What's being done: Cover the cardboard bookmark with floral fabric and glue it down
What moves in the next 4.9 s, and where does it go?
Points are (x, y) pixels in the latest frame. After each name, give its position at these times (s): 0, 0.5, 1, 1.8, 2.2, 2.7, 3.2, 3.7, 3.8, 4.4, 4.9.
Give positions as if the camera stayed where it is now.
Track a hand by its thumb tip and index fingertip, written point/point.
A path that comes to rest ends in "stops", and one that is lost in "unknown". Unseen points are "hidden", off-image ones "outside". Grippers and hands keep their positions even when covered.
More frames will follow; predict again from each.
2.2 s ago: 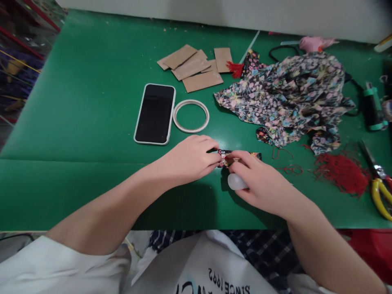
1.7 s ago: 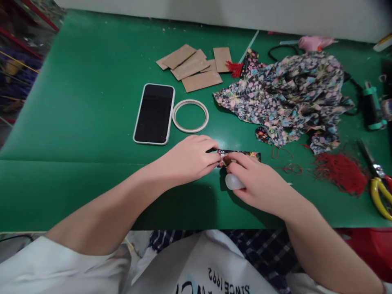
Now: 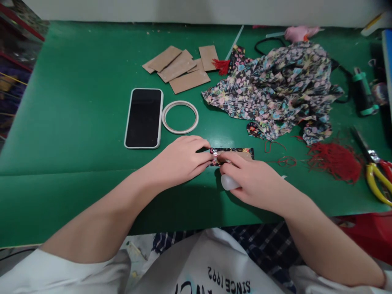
white glue bottle with yellow label: (230, 181) (230, 180) (231, 183) (235, 170) (242, 164) (308, 134) (287, 136) (296, 131) (303, 130) (322, 150) (309, 147)
floral-covered cardboard bookmark with red tassel: (232, 154) (232, 155) (232, 155) (237, 153) (225, 155) (242, 159) stops
left hand: (211, 163)/(214, 157) (211, 163)/(214, 157) (211, 163)/(214, 158) (208, 160)/(206, 153) (202, 155)/(198, 153) (206, 158)/(207, 151) (211, 160)/(216, 154) (211, 161)/(216, 155) (210, 161)/(216, 155) (230, 172)/(238, 147) (229, 174)/(236, 147)
right hand: (234, 180)/(223, 175) (233, 180)/(223, 173) (234, 181)/(226, 176) (237, 172)/(225, 166) (240, 172)/(229, 165) (302, 123)/(279, 130) (328, 104)/(255, 128) (328, 102)/(268, 123) (334, 103)/(273, 123) (334, 132)/(298, 141) (314, 132)/(302, 144)

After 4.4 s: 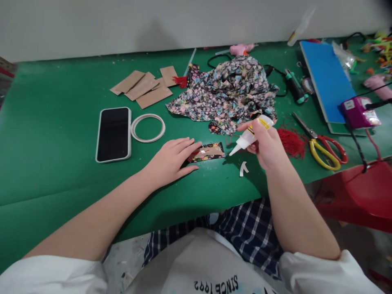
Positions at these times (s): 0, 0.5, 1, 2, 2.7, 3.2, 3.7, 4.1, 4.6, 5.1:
white glue bottle with yellow label: (252, 134) (245, 133) (200, 137) (197, 142) (204, 140) (215, 140) (224, 139) (233, 137) (243, 138) (236, 145)
floral-covered cardboard bookmark with red tassel: (206, 152) (204, 154) (201, 156) (197, 157) (199, 157) (202, 156) stops
left hand: (196, 167)/(200, 145) (196, 169)/(196, 145) (169, 162)/(173, 154) (177, 175)/(182, 169) (178, 177)/(184, 168) (187, 174)/(189, 149) (188, 165)/(191, 146) (186, 164)/(187, 146) stops
right hand: (251, 119)/(240, 131) (241, 122)/(243, 133) (190, 128)/(201, 136) (186, 137)/(198, 141) (194, 135)/(205, 140) (204, 136)/(214, 140) (214, 136)/(223, 139) (220, 138)/(230, 137) (230, 138)/(239, 138) (228, 138)/(234, 143)

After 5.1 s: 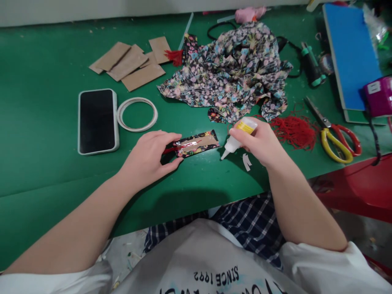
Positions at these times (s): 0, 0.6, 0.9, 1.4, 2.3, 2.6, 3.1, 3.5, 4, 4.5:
white glue bottle with yellow label: (239, 136) (259, 121) (264, 117) (275, 112) (264, 121) (262, 123) (264, 128) (266, 127) (261, 133) (257, 138)
floral-covered cardboard bookmark with red tassel: (198, 145) (200, 146) (204, 150) (208, 154) (207, 152) (205, 151) (204, 148) (205, 151) (202, 146) (201, 145)
left hand: (180, 157)/(180, 137) (181, 158)/(183, 140) (183, 162)/(185, 144) (184, 166)/(188, 151) (181, 166)/(185, 153) (180, 165)/(182, 152) (180, 162)/(182, 150) (180, 164)/(182, 153) (179, 161)/(178, 151) (179, 160)/(178, 151)
right hand: (231, 127)/(237, 133) (277, 94)/(259, 115) (288, 88)/(263, 112) (298, 85)/(272, 110) (259, 109)/(259, 118) (256, 112)/(256, 120) (251, 121)/(256, 126) (250, 123)/(258, 122) (238, 135)/(251, 130) (233, 141)/(245, 135)

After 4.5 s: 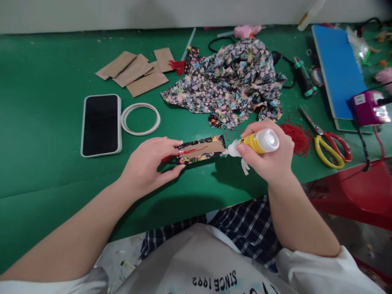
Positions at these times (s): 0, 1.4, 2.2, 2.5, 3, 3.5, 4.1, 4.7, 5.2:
white glue bottle with yellow label: (254, 144) (266, 134) (253, 130) (237, 139) (202, 154) (207, 149) (200, 155) stops
floral-covered cardboard bookmark with red tassel: (202, 149) (199, 147) (190, 139) (191, 141) (191, 142) (191, 143) (191, 145) (191, 146) (192, 148)
left hand: (180, 164)/(180, 155) (177, 163)/(170, 146) (169, 158)/(164, 146) (172, 160)/(170, 152) (178, 163)/(173, 153) (179, 166)/(175, 153) (181, 168)/(175, 155) (181, 169)/(177, 156) (182, 169)/(180, 156)
right hand: (232, 146)/(243, 141) (254, 130)/(258, 128) (242, 127)/(248, 124) (217, 139)/(230, 135) (182, 162)/(195, 149) (187, 154)/(200, 144) (183, 161)/(194, 149) (179, 164)/(193, 150) (180, 163)/(195, 150)

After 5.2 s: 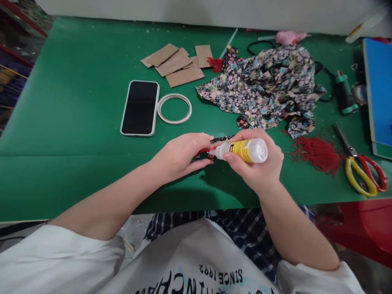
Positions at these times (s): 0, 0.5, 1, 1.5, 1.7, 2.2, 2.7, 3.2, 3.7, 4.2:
white glue bottle with yellow label: (241, 150) (243, 148) (243, 150) (243, 147) (248, 143) (221, 123) (219, 128) (224, 124) (221, 126) (219, 128)
floral-covered cardboard bookmark with red tassel: (225, 143) (223, 150) (223, 149) (221, 154) (221, 150) (219, 147) stops
left hand: (210, 162)/(212, 149) (211, 163)/(213, 149) (211, 163)/(213, 149) (213, 166)/(213, 147) (210, 159)/(211, 139) (198, 152)/(191, 148) (198, 156)/(200, 154) (200, 155)/(203, 153) stops
right hand: (221, 154)/(235, 145) (224, 152)/(236, 141) (221, 154)/(235, 144) (221, 152)/(236, 141) (228, 146)/(241, 135) (205, 125)/(218, 121) (204, 131)/(216, 126) (208, 127)/(220, 123) (205, 131)/(217, 124) (204, 132)/(216, 125)

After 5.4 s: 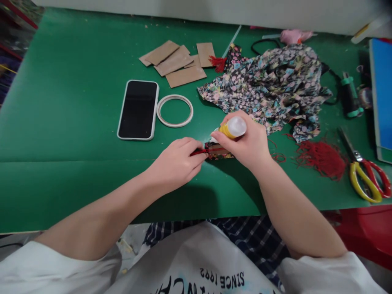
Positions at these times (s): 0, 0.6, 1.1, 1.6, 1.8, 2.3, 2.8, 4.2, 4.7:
white glue bottle with yellow label: (230, 130) (236, 127) (241, 125) (240, 126) (237, 128) (251, 123) (259, 122) (246, 128) (248, 127)
floral-covered cardboard bookmark with red tassel: (222, 150) (223, 151) (225, 150) (225, 150) (225, 150) (228, 149) stops
left hand: (203, 161)/(206, 158) (204, 162)/(207, 157) (204, 162)/(208, 157) (204, 162)/(208, 157) (204, 162)/(209, 157) (204, 162)/(209, 157) (211, 165)/(213, 141) (211, 161)/(215, 139) (211, 161)/(215, 139)
right hand: (210, 136)/(222, 128) (215, 131)/(228, 127) (222, 126)/(232, 123) (225, 126)/(234, 122) (223, 128)/(234, 124) (232, 126)/(240, 121) (242, 123)/(249, 121) (231, 131)/(240, 126) (231, 131)/(239, 126)

